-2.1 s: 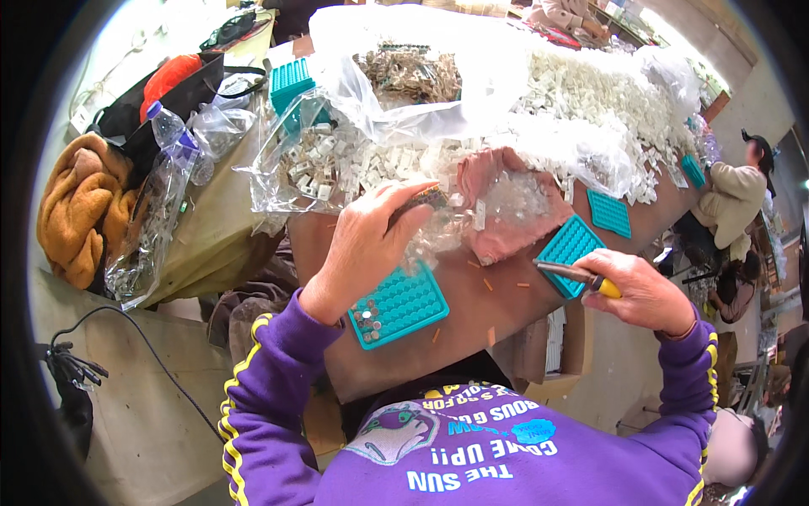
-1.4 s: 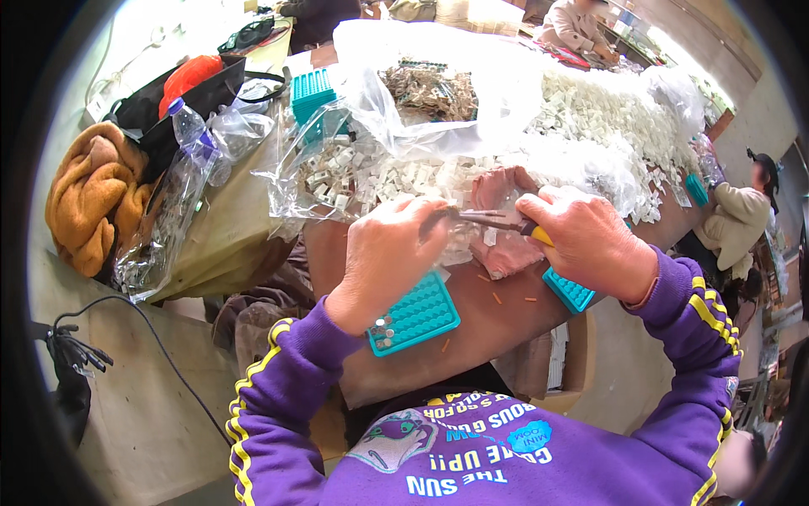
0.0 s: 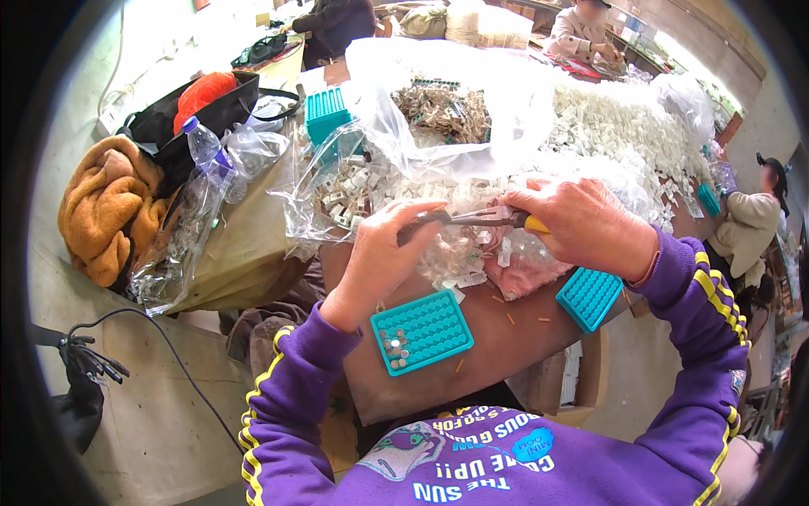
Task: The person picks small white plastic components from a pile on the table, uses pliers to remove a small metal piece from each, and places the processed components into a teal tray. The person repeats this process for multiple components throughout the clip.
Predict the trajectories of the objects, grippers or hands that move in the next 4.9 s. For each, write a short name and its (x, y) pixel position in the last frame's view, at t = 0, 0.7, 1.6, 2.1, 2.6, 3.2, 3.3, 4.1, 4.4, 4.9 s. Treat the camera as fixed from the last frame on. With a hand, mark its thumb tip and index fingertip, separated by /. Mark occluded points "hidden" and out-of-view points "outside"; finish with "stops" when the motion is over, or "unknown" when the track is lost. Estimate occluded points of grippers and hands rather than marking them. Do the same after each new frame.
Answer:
yellow-handled needle-nose pliers: (517, 219) (513, 206) (510, 195) (508, 215) (513, 192) (518, 181) (520, 180) (508, 176) (511, 198) (508, 213)
green circuit board strip with wires: (423, 223) (414, 215) (415, 211) (419, 211) (408, 198) (405, 188) (406, 189) (402, 174) (429, 183) (435, 199)
left hand: (429, 227)/(435, 204) (424, 222)/(418, 206) (428, 216)/(425, 200) (429, 213)/(422, 198) (410, 207)/(412, 184) (408, 190)/(406, 177) (406, 190)/(407, 175) (396, 179)/(398, 168) (420, 180)/(422, 172) (411, 183)/(429, 178)
right hand: (527, 240)/(519, 206) (530, 214)/(515, 191) (532, 209)/(521, 185) (519, 228)/(508, 200) (530, 203)/(518, 179) (533, 198)/(529, 174) (536, 193)/(530, 168) (525, 189)/(511, 165) (525, 214)/(512, 186) (508, 237)/(492, 206)

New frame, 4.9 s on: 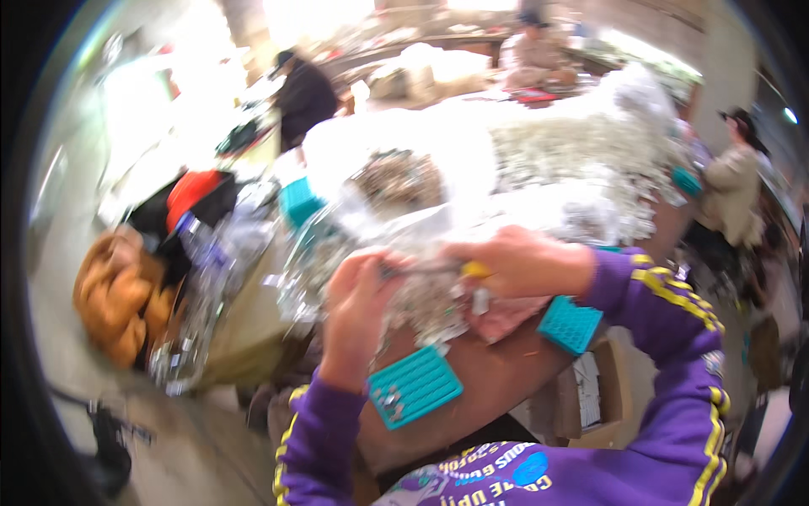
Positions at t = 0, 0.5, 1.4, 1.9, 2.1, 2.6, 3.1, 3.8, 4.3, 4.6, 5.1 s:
yellow-handled needle-nose pliers: (460, 267) (439, 269) (570, 308) (676, 352) (669, 350) (676, 357) (678, 365) (680, 362) (644, 327) (602, 322) (587, 389)
green circuit board strip with wires: (394, 154) (394, 154) (394, 154) (394, 157) (394, 157) (360, 113) (355, 74) (350, 121) (446, 196) (471, 312) (500, 384)
left hand: (366, 262)/(382, 254) (354, 264)/(372, 259) (386, 228)/(389, 218) (388, 154)/(396, 146) (382, 161)/(391, 156) (366, 107)/(360, 100) (357, 66)/(351, 61) (329, 117)/(337, 115) (443, 218)/(436, 187) (464, 331)/(462, 305) (488, 401)/(491, 377)
right hand: (464, 289)/(445, 264) (454, 283)/(435, 256) (565, 330)/(559, 305) (671, 350)/(668, 336) (665, 349)/(663, 337) (668, 353)/(669, 337) (672, 363)/(672, 347) (675, 363)/(669, 350) (627, 336)/(623, 310) (569, 332)/(577, 290) (555, 404)/(561, 370)

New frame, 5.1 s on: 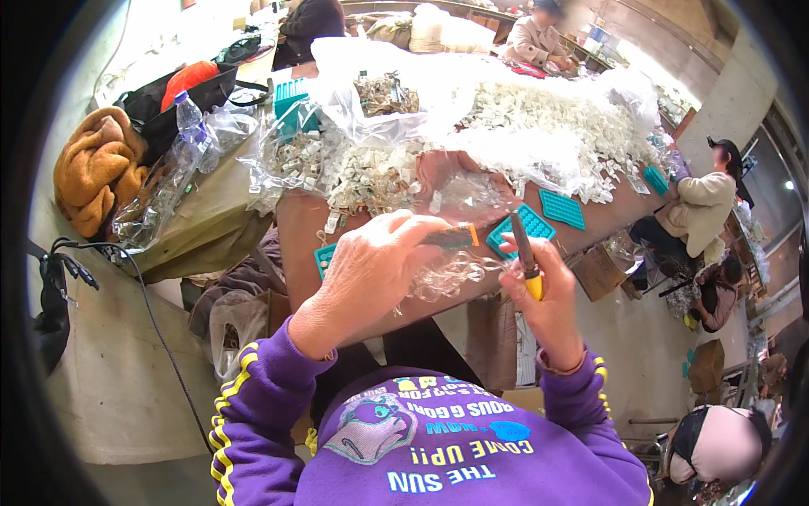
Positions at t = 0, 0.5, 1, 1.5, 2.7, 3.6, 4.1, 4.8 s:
yellow-handled needle-nose pliers: (530, 267) (501, 250) (493, 240) (515, 343) (492, 259) (501, 247) (463, 267) (476, 270)
green circuit board strip with wires: (446, 238) (432, 203) (421, 189) (392, 191) (417, 213) (396, 181) (373, 180) (373, 180)
small circuit board fragment with looped wire: hidden hidden hidden hidden hidden (473, 228) (432, 250) (438, 252)
left hand: (433, 249)/(439, 226) (429, 223)/(440, 191) (415, 215)/(427, 185) (389, 214)/(398, 189) (414, 240)/(427, 208) (396, 184)/(400, 176) (416, 217)/(429, 210) (418, 224)/(431, 215)
right hand: (497, 276)/(505, 242) (486, 265)/(489, 231) (479, 253)/(479, 219) (510, 342)/(497, 330) (477, 276)/(478, 248) (485, 265)/(485, 248) (449, 289)/(448, 267) (459, 288)/(461, 261)

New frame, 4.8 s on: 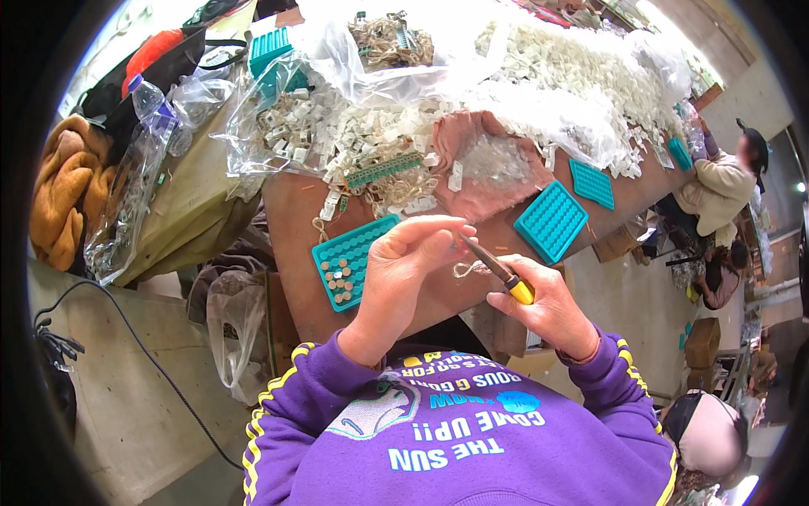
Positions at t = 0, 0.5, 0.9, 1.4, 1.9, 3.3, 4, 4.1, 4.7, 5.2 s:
yellow-handled needle-nose pliers: (509, 280) (503, 285) (546, 308) (554, 341) (530, 217) (489, 135) (488, 137) (484, 134) (486, 134) (489, 121)
green circuit board strip with wires: (383, 171) (383, 171) (383, 171) (389, 165) (392, 148) (395, 128) (396, 126) (393, 125) (392, 127) (387, 118)
small circuit board fragment with looped wire: (468, 262) (465, 270) (403, 259) hidden hidden hidden hidden hidden hidden hidden
left hand: (445, 234)/(462, 219) (443, 238)/(455, 223) (357, 215)/(369, 197) (381, 171)/(382, 146) (381, 156)/(383, 142) (389, 138)/(378, 129) (402, 132)/(390, 125) (399, 129)/(386, 122) (395, 133)/(385, 122) (385, 128)/(386, 114)
right hand: (489, 301)/(492, 265) (481, 312)/(480, 277) (534, 331)/(526, 305) (548, 358)/(551, 337) (525, 239)/(526, 208) (508, 152)/(504, 127) (500, 154)/(486, 123) (503, 148)/(489, 121) (498, 144)/(482, 115) (498, 133)/(488, 110)

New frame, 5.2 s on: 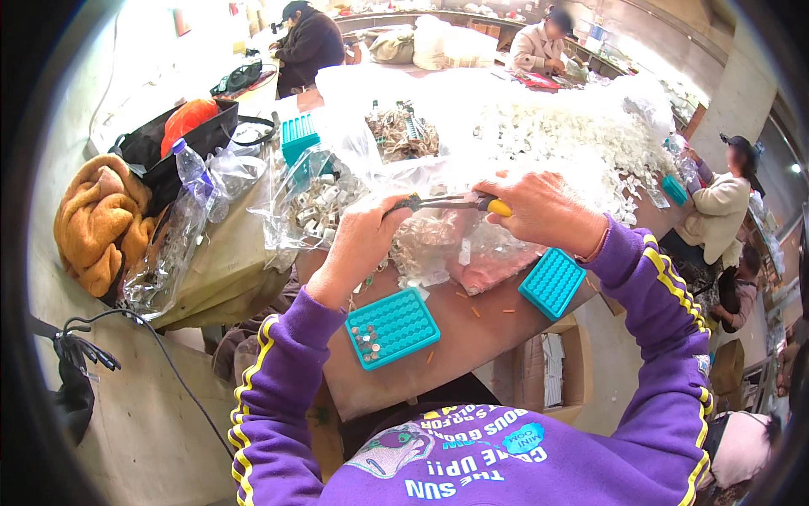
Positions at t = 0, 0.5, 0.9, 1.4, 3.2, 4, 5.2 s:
yellow-handled needle-nose pliers: (484, 202) (481, 188) (487, 215) (456, 176) (451, 222) (470, 212) (467, 182)
green circuit board strip with wires: (403, 205) (400, 199) (373, 206) (387, 202) (396, 231) (383, 210) (378, 200)
left hand: (403, 214)/(402, 201) (401, 207)/(399, 193) (379, 209)/(375, 193) (387, 209)/(385, 194) (391, 223)/(401, 222) (393, 212)/(390, 201) (386, 202)/(384, 191)
right hand: (492, 212)/(482, 193) (495, 203)/(492, 181) (489, 232)/(486, 207) (445, 201)/(446, 164) (433, 231)/(426, 212) (461, 232)/(456, 198) (479, 193)/(462, 173)

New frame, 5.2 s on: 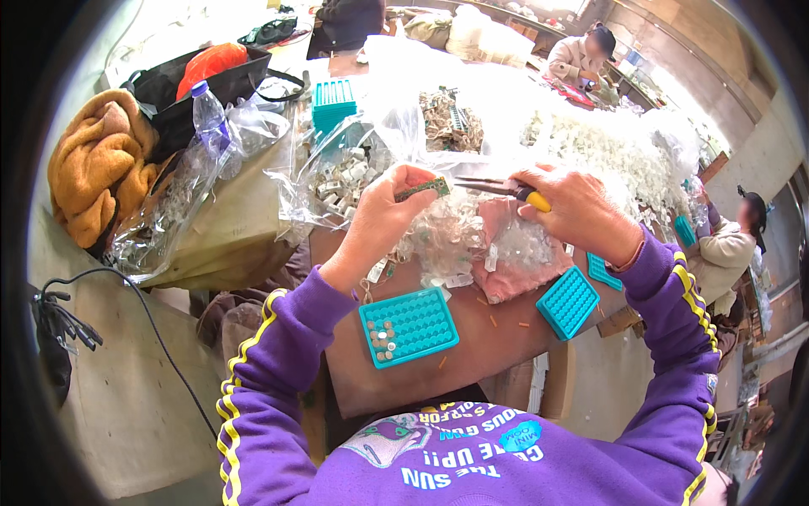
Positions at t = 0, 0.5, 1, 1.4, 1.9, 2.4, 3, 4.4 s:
yellow-handled needle-nose pliers: (522, 192) (516, 189) (521, 197) (523, 168) (514, 194) (525, 165) (522, 187) (528, 209)
green circuit board strip with wires: (422, 190) (423, 184) (433, 178) (413, 167) (431, 169) (418, 162) (438, 152) (444, 174)
left hand: (433, 195)/(429, 182) (435, 184)/(431, 175) (442, 183)/(439, 172) (425, 172)/(423, 155) (438, 176)/(431, 163) (417, 163)/(420, 152) (450, 161)/(443, 131) (446, 191)/(459, 200)
right hand: (532, 206)/(518, 182) (530, 204)/(519, 177) (520, 219)/(513, 185) (533, 182)/(526, 157) (514, 213)/(504, 178) (529, 183)/(521, 155) (515, 210)/(507, 174) (518, 245)/(502, 200)

